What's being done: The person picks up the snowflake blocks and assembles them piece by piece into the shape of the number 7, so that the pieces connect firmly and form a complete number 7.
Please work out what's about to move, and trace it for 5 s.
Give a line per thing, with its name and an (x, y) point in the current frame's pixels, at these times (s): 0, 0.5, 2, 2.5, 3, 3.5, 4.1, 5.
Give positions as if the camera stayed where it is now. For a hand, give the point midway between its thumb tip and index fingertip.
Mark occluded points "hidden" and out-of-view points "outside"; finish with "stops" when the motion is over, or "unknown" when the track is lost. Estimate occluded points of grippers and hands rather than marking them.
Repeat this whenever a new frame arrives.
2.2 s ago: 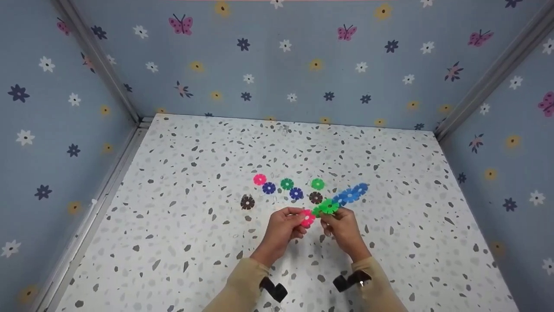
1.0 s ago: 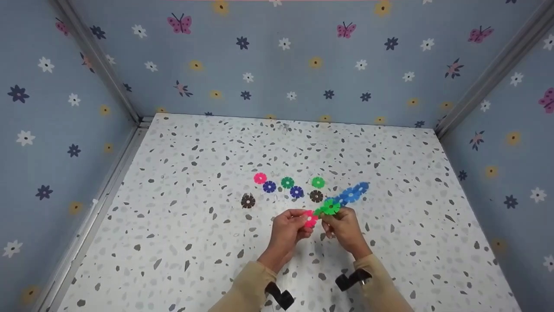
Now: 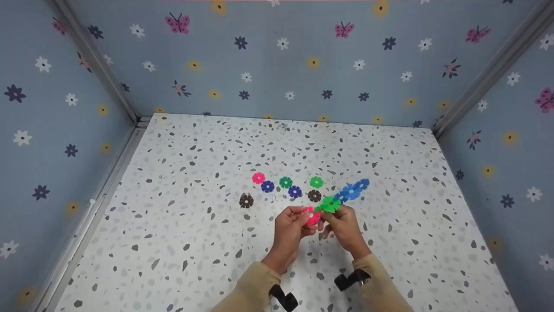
blue and green snowflake block chain: (331, 204) (323, 197) (324, 191) (327, 189) (330, 190) (330, 189) (329, 188) (326, 187)
pink snowflake block: (312, 216) (311, 217) (310, 209) (316, 208) stops
brown snowflake block: (246, 201) (246, 201) (246, 201) (246, 201) (246, 201) (245, 200) (245, 200) (286, 201)
left hand: (303, 207) (300, 210) (305, 209) (294, 207) (252, 191) (242, 194) (244, 196) (281, 196)

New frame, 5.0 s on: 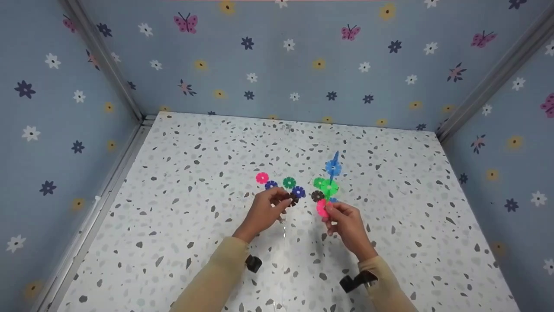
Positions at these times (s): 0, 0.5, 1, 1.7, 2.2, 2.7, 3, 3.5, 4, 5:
blue and green snowflake block chain: (330, 187) (325, 190) (321, 193) (318, 199) (321, 195) (325, 194) stops
pink snowflake block: (324, 208) (322, 212) (321, 216) (321, 222) (321, 219) stops
brown snowflake block: (291, 200) (307, 208) (310, 213) (310, 221) (310, 217) (310, 214) stops
left hand: (285, 196) (299, 205) (304, 210) (304, 220) (307, 215) (297, 205) (273, 189) (268, 181) (268, 181) (270, 188)
right hand: (318, 203) (317, 207) (314, 211) (314, 218) (316, 214) stops

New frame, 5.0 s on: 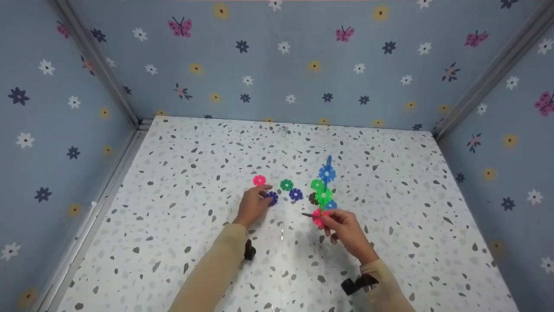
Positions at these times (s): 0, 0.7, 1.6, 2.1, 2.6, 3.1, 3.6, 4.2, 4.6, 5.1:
dark blue snowflake block: (271, 198) (293, 210) (297, 210) (299, 209) (302, 210) (302, 212) (302, 215) stops
left hand: (267, 190) (288, 203) (292, 204) (290, 204) (291, 207) (291, 209) (292, 211) (294, 211) (297, 215) (297, 211)

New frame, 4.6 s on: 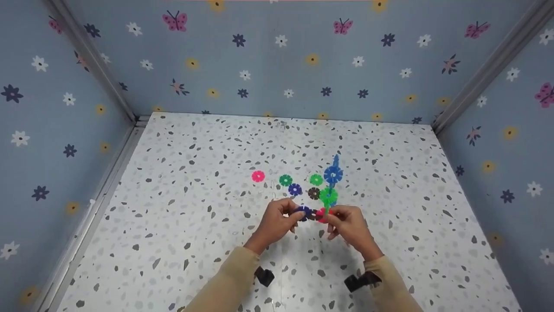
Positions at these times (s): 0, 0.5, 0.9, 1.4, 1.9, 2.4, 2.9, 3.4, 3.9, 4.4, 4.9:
blue and green snowflake block chain: (328, 196) (325, 188) (312, 174) (328, 176) (335, 176) stops
pink snowflake block: (323, 215) (326, 208) (327, 191) (340, 194) (346, 194) stops
brown snowflake block: (313, 214) (316, 209) (318, 199) (332, 200) (338, 199) stops
dark blue snowflake block: (304, 213) (305, 211) (310, 206) (322, 206) (327, 205) stops
dark blue snowflake block: (294, 189) (294, 189) (294, 189) (294, 189) (294, 189) (296, 190) (294, 198) (292, 201) (297, 205) (304, 204) (311, 205)
left hand: (296, 210) (296, 206) (301, 203) (303, 202) (288, 188) (292, 186) (289, 193) (288, 195) (293, 204) (299, 199) (303, 204)
right hand: (317, 213) (319, 204) (310, 206) (317, 206) (322, 204) (325, 203) stops

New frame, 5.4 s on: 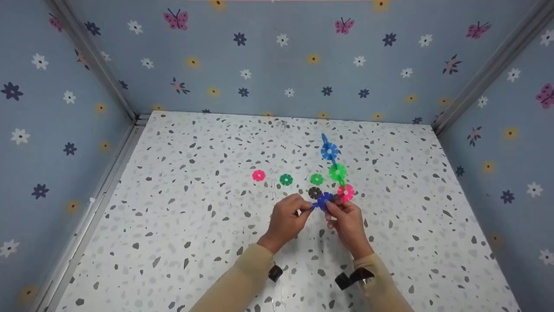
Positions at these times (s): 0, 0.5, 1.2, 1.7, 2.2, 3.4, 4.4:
blue and green snowflake block chain: (338, 172) (336, 172) (339, 174) (353, 166) (360, 169) (357, 166) (365, 166)
pink snowflake block: (345, 192) (346, 192) (348, 195) (360, 188) (366, 190) (370, 184) (372, 187)
brown snowflake block: (336, 198) (336, 198) (338, 200) (349, 192) (356, 194) (362, 191) (360, 192)
dark blue snowflake block: (325, 201) (325, 201) (327, 202) (338, 194) (344, 195) stops
dark blue snowflake block: (316, 205) (316, 207) (318, 206) (327, 197) (335, 198) (343, 203) (338, 200)
brown snowflake block: (315, 192) (315, 192) (315, 192) (315, 192) (315, 192) (308, 198) (319, 203)
left hand: (305, 204) (307, 206) (310, 204) (308, 196) (308, 189) (304, 194) (310, 198)
right hand: (323, 200) (322, 201) (321, 202) (330, 194) (336, 194) (343, 190) (338, 188)

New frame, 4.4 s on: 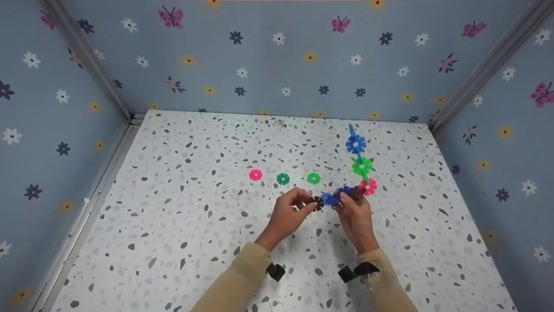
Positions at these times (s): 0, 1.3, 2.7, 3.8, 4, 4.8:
blue and green snowflake block chain: (362, 166) (362, 166) (379, 170) (383, 172) (381, 171) (374, 168)
pink snowflake block: (369, 186) (366, 187) (381, 191) (386, 192) (385, 192) (378, 189)
brown snowflake block: (357, 192) (356, 191) (371, 193) (377, 195) (376, 195) (368, 192)
dark blue snowflake block: (345, 194) (345, 195) (360, 195) (366, 197) (365, 197) (357, 193)
dark blue snowflake block: (335, 199) (334, 202) (348, 200) (354, 202) (353, 202) (347, 197)
brown snowflake block: (316, 203) (322, 204) (336, 200) (342, 203) (340, 202) (335, 199)
left hand: (307, 198) (313, 202) (318, 193) (322, 193) (322, 195) (313, 196)
right hand: (336, 188) (335, 189) (352, 186) (357, 188) (355, 188) (350, 184)

